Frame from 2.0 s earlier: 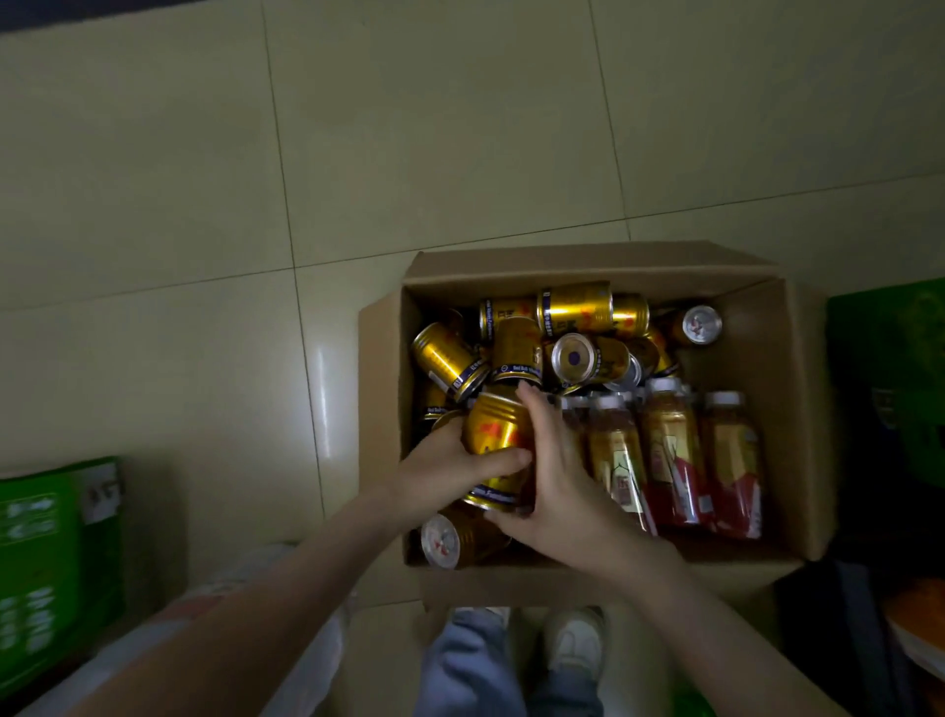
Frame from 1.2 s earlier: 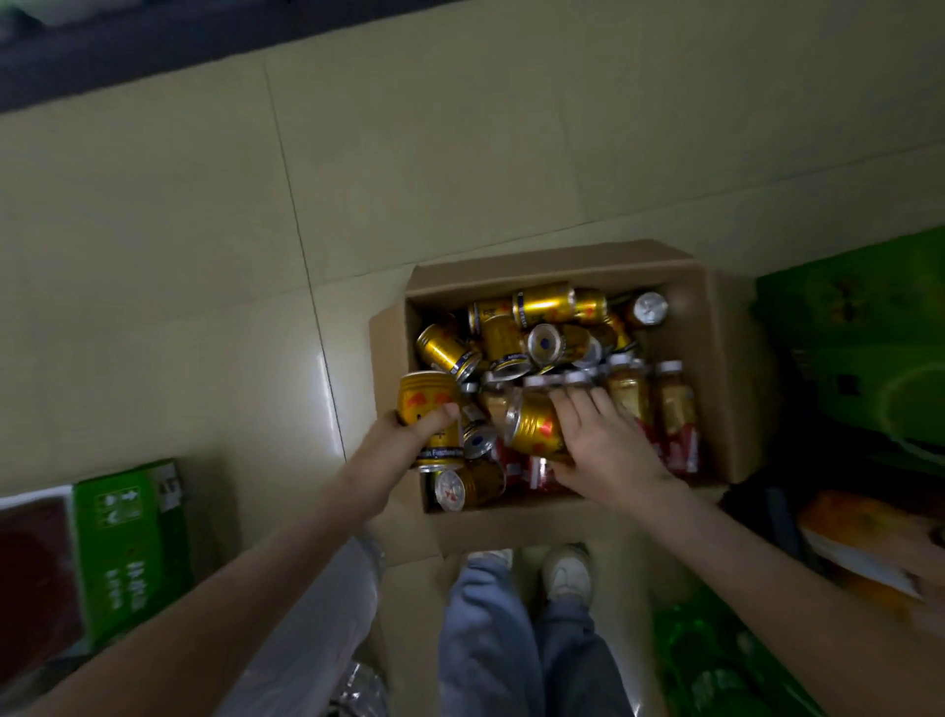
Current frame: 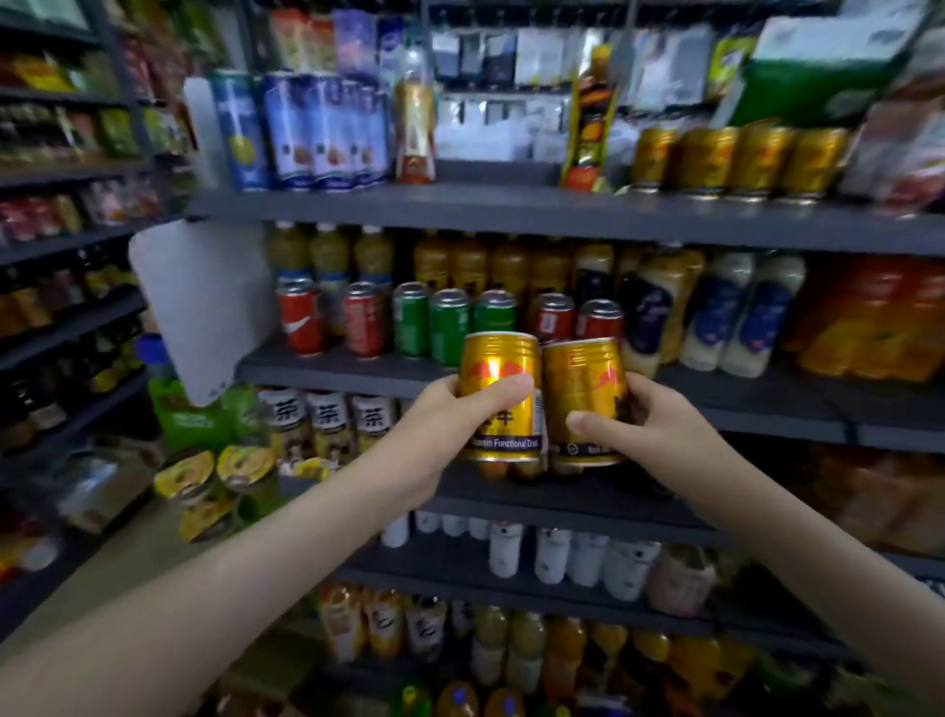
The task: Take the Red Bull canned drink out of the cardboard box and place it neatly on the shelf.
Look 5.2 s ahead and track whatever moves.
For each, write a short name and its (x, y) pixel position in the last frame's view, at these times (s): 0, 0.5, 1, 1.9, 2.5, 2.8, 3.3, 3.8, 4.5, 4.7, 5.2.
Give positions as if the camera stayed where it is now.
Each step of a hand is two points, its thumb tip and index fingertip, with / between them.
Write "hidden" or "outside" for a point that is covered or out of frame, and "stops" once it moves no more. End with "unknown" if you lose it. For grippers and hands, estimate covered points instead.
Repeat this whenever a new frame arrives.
gold Red Bull can: (501, 396) (735, 163) (680, 78) (671, 89) (660, 106) (691, 114) (858, 135) (878, 149) (911, 143) (943, 133) hidden
gold Red Bull can: (585, 402) (836, 179) (734, 145) (711, 142) (681, 149) (717, 119) (717, 119) (675, 160) (659, 158) stops
left hand: (539, 385)/(523, 383) (767, 168)/(728, 167) (703, 84)/(673, 85) (688, 104)/(643, 100) (666, 119)/(637, 115) (703, 130)/(691, 116) (781, 159)/(759, 120) (698, 149)/(719, 108) (750, 138)/(740, 112) (737, 156)/(727, 138) (257, 412)/(244, 401)
right hand: (560, 420)/(569, 388) (800, 198)/(828, 146) (704, 155)/(757, 85) (711, 110)/(694, 108) (677, 131)/(667, 115) (692, 77)/(662, 74) (839, 128)/(833, 118) (874, 139)/(851, 109) (882, 129)/(879, 85) (792, 140)/(781, 122) (294, 373)/(277, 357)

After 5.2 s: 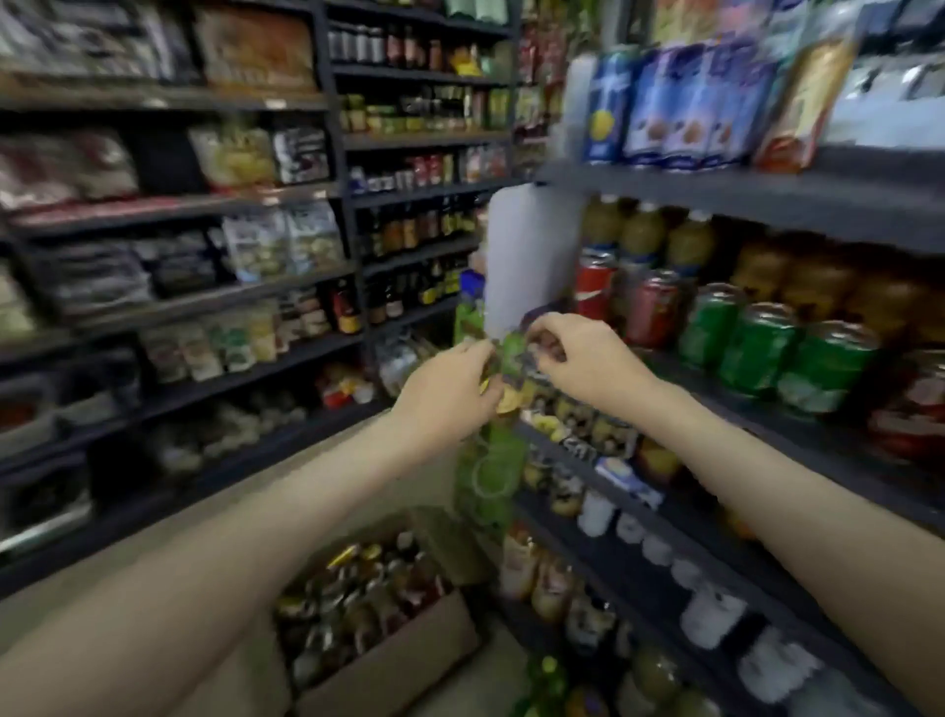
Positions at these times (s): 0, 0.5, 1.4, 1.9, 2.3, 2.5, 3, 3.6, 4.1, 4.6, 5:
gold Red Bull can: hidden (247, 602) (296, 700) (262, 696) outside (250, 664) (289, 493) (608, 458) outside outside outside
gold Red Bull can: hidden (305, 663) (305, 663) (299, 666) (306, 678) (313, 641) (344, 517) (692, 508) outside outside outside
left hand: (499, 374)/(494, 361) (242, 534)/(238, 533) (253, 714)/(247, 702) (268, 675)/(248, 680) (249, 676)/(244, 690) (258, 624)/(253, 637) (294, 486)/(295, 478) (642, 487)/(633, 457) outside outside outside
right hand: (539, 352)/(530, 334) (336, 499)/(334, 482) (281, 698)/(277, 674) (275, 645)/(294, 629) (277, 659)/(289, 658) (281, 605)/(296, 627) (294, 488)/(311, 495) (648, 512)/(677, 454) outside outside outside

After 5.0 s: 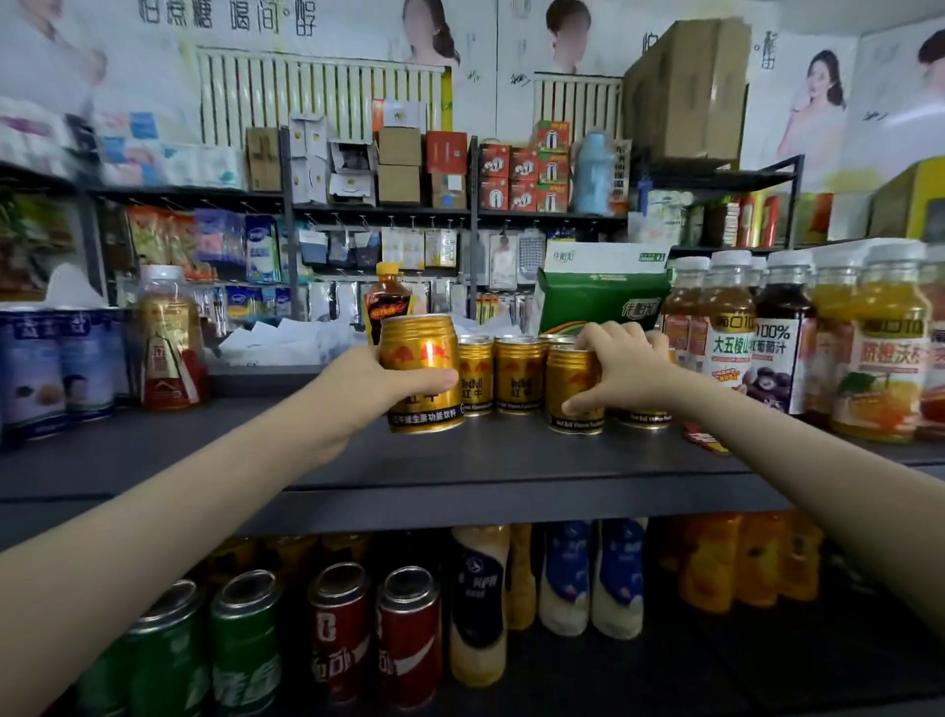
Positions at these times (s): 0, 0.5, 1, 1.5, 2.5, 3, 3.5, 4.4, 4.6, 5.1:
gold Red Bull can: (421, 373) (502, 395) (498, 387) (503, 383) hidden hidden hidden hidden hidden hidden
left hand: (459, 381)/(441, 358) (557, 404)/(525, 377) (566, 398)/(514, 374) (548, 410)/(486, 379) unknown
right hand: (557, 405)/(577, 350) (569, 402)/(570, 346) (581, 397)/(580, 332) (575, 390)/(571, 326) unknown

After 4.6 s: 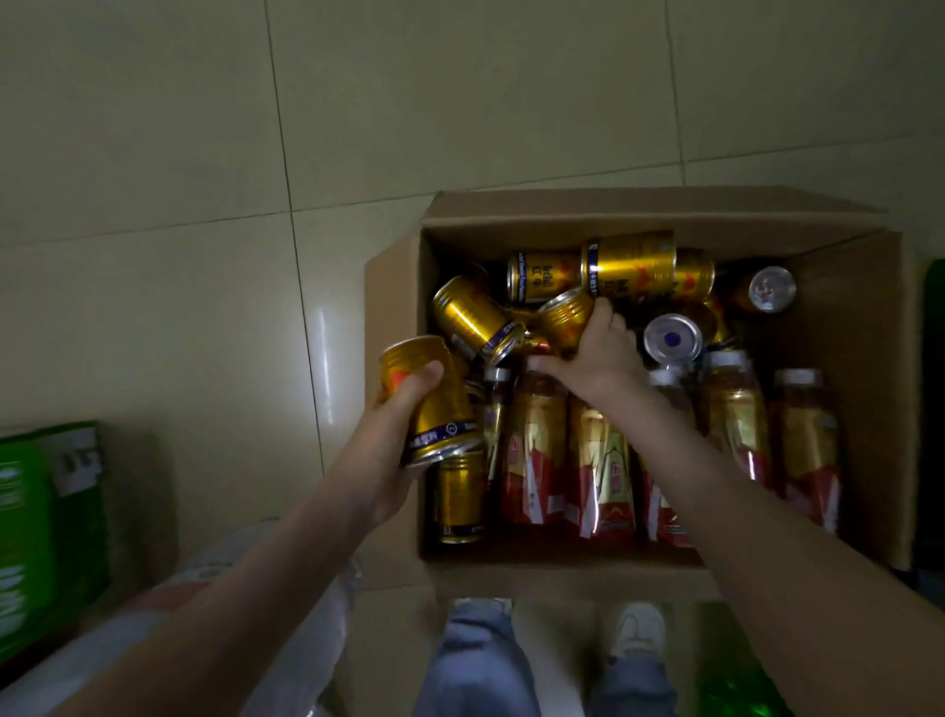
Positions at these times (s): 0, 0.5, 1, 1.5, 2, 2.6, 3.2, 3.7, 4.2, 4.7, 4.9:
gold Red Bull can: (430, 401) (696, 469) hidden hidden hidden hidden hidden hidden hidden hidden hidden
gold Red Bull can: (570, 321) outside hidden hidden hidden hidden hidden hidden hidden hidden hidden
right hand: (533, 357)/(592, 300) outside/(865, 385) unknown

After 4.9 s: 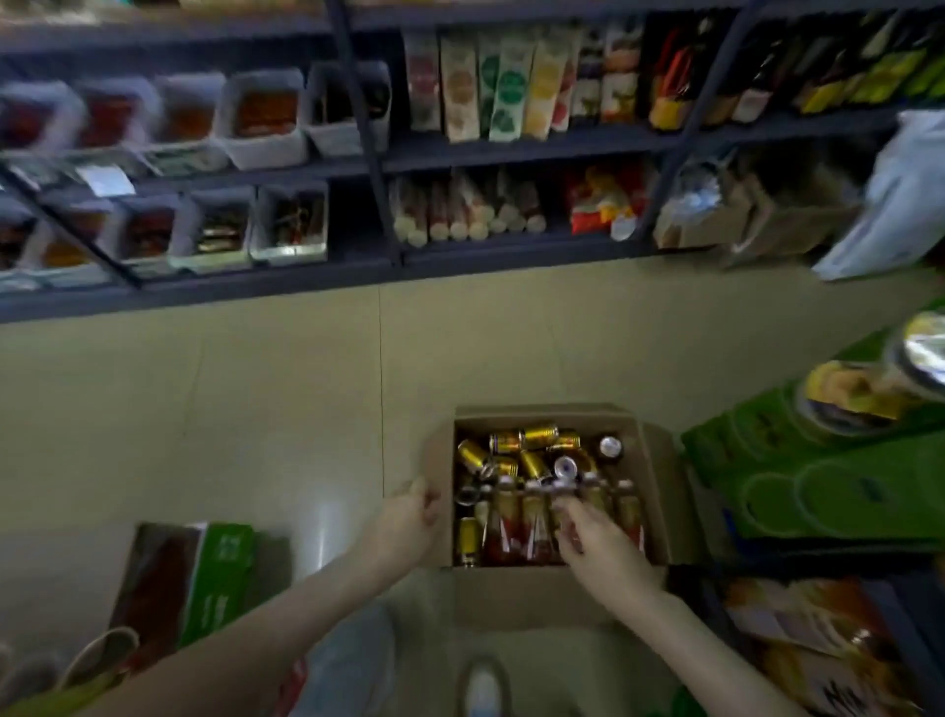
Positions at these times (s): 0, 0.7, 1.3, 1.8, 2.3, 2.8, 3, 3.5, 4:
gold Red Bull can: (474, 457) (472, 465) (476, 464) (480, 465) (549, 402) hidden hidden hidden hidden
gold Red Bull can: (539, 436) (539, 436) (535, 441) (538, 463) (629, 434) hidden hidden hidden hidden
left hand: (436, 510)/(434, 497) (443, 497)/(447, 482) (489, 452)/(474, 463) (488, 460)/(483, 458) (569, 395)/(557, 395) unknown
right hand: (559, 528)/(550, 501) (467, 478)/(487, 449) (505, 469)/(517, 437) (527, 472)/(546, 457) (615, 427)/(623, 419) unknown

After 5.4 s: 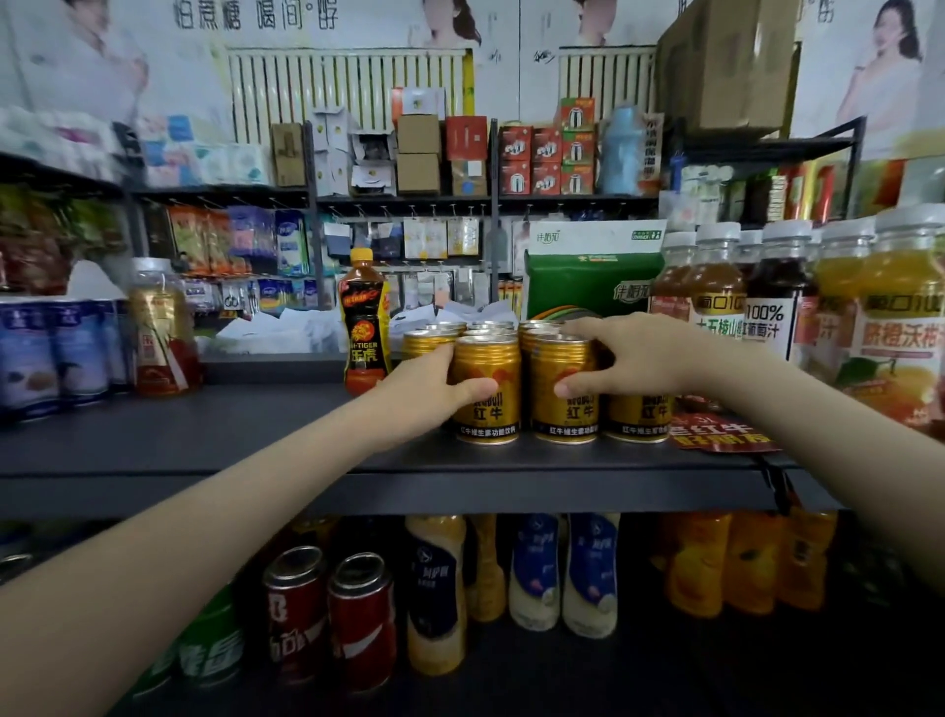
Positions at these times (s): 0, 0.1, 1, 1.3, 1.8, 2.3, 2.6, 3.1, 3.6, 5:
gold Red Bull can: (486, 387) (490, 389) (523, 384) hidden hidden hidden hidden hidden hidden hidden
gold Red Bull can: (564, 387) (566, 388) (602, 388) hidden hidden hidden hidden hidden hidden hidden
left hand: (501, 377)/(490, 348) (503, 377)/(486, 343) (349, 478)/(310, 386) outside unknown
right hand: (551, 388)/(554, 323) (550, 388)/(552, 324) (380, 442)/(374, 377) outside unknown

